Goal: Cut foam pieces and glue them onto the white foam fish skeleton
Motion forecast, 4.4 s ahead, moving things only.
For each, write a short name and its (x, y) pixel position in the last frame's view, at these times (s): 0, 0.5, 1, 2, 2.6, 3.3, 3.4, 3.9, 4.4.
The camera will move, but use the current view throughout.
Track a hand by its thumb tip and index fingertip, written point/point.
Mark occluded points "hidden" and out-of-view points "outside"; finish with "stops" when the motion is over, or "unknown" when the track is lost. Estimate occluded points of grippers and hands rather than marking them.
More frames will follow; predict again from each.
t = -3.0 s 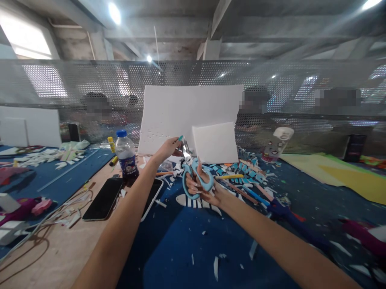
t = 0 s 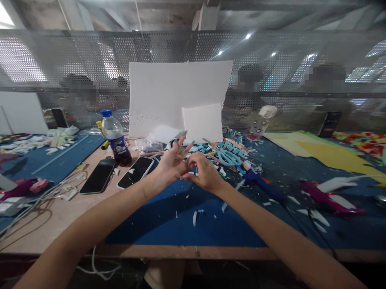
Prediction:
left hand: (177, 142)/(186, 136) (186, 150)/(196, 143) unknown
right hand: (186, 177)/(189, 164) (188, 167)/(182, 150) (178, 179)/(171, 159) (197, 165)/(195, 171) (198, 165)/(199, 174) (180, 177)/(179, 187) (181, 178)/(182, 188) (189, 168)/(191, 181) (188, 175)/(190, 185)

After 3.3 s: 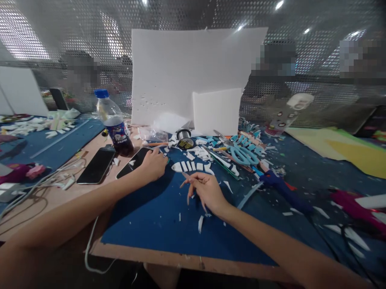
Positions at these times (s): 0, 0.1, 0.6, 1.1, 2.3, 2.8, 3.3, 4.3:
left hand: (167, 165)/(166, 160) (167, 164)/(165, 159) (183, 180)/(179, 189) (184, 176)/(182, 185) (184, 176)/(183, 184) (185, 177)/(184, 185) (186, 177)/(182, 186) (189, 187)/(183, 195)
right hand: (186, 176)/(185, 187) (188, 177)/(189, 188) (198, 166)/(199, 181) (196, 175)/(198, 185) (194, 179)/(196, 190) (193, 179)/(198, 190) (193, 179)/(199, 190) (192, 186)/(197, 196)

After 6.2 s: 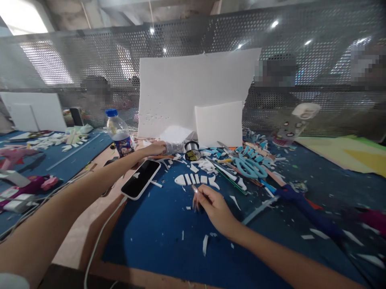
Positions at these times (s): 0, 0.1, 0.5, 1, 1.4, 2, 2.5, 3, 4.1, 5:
piece of clear fishing line: hidden hidden hidden hidden hidden hidden hidden hidden (194, 190) (186, 192)
right hand: (195, 189)/(198, 206) (195, 190)/(197, 206) (195, 191)/(197, 207) (194, 192)/(197, 208) (192, 194)/(197, 211) (192, 195)/(197, 212) (191, 195)/(197, 213) (201, 185)/(203, 200) (199, 187)/(202, 203) (191, 200)/(195, 213)

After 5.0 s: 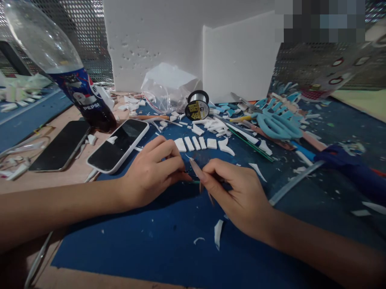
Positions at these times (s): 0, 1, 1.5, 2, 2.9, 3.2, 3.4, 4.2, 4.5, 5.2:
left hand: (192, 171)/(180, 171) (193, 173)/(180, 172) (193, 175)/(185, 175) (198, 179)/(185, 173) (200, 186)/(181, 178) (194, 171)/(181, 171) (194, 166)/(180, 171) (194, 176)/(189, 171) (193, 176)/(190, 173) (193, 180)/(189, 174)
right hand: (199, 172)/(205, 191) (198, 170)/(207, 190) (196, 170)/(214, 190) (198, 161)/(206, 184) (195, 163)/(211, 187) (195, 164)/(205, 187) (201, 160)/(200, 180) (211, 168)/(215, 193) (208, 169)/(215, 193) (205, 169)/(213, 194)

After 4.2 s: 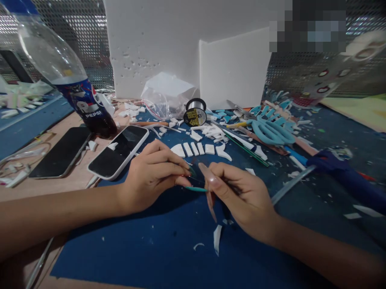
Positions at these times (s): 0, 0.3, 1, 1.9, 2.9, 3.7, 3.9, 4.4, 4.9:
left hand: (192, 181)/(188, 177) (192, 182)/(189, 179) (192, 185)/(188, 180) (192, 186)/(189, 181) (199, 188)/(186, 185) (204, 204)/(193, 185) (196, 180)/(187, 182) (181, 166)/(180, 177) (183, 165)/(175, 171)
right hand: (209, 174)/(213, 199) (205, 175)/(212, 198) (203, 175)/(211, 199) (201, 176)/(211, 199) (197, 177)/(207, 196) (198, 175)/(207, 196) (200, 176)/(206, 195) (206, 169)/(199, 190) (208, 163)/(209, 188)

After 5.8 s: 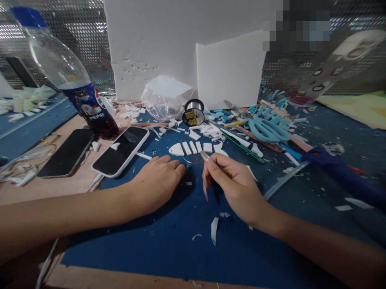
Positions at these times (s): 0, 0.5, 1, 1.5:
left hand: (176, 175)/(175, 181) (179, 152)/(171, 168) (185, 155)/(179, 173) (182, 155)/(177, 169)
right hand: (206, 159)/(208, 183) (205, 162)/(208, 184) (205, 165)/(202, 183) (207, 168)/(202, 183)

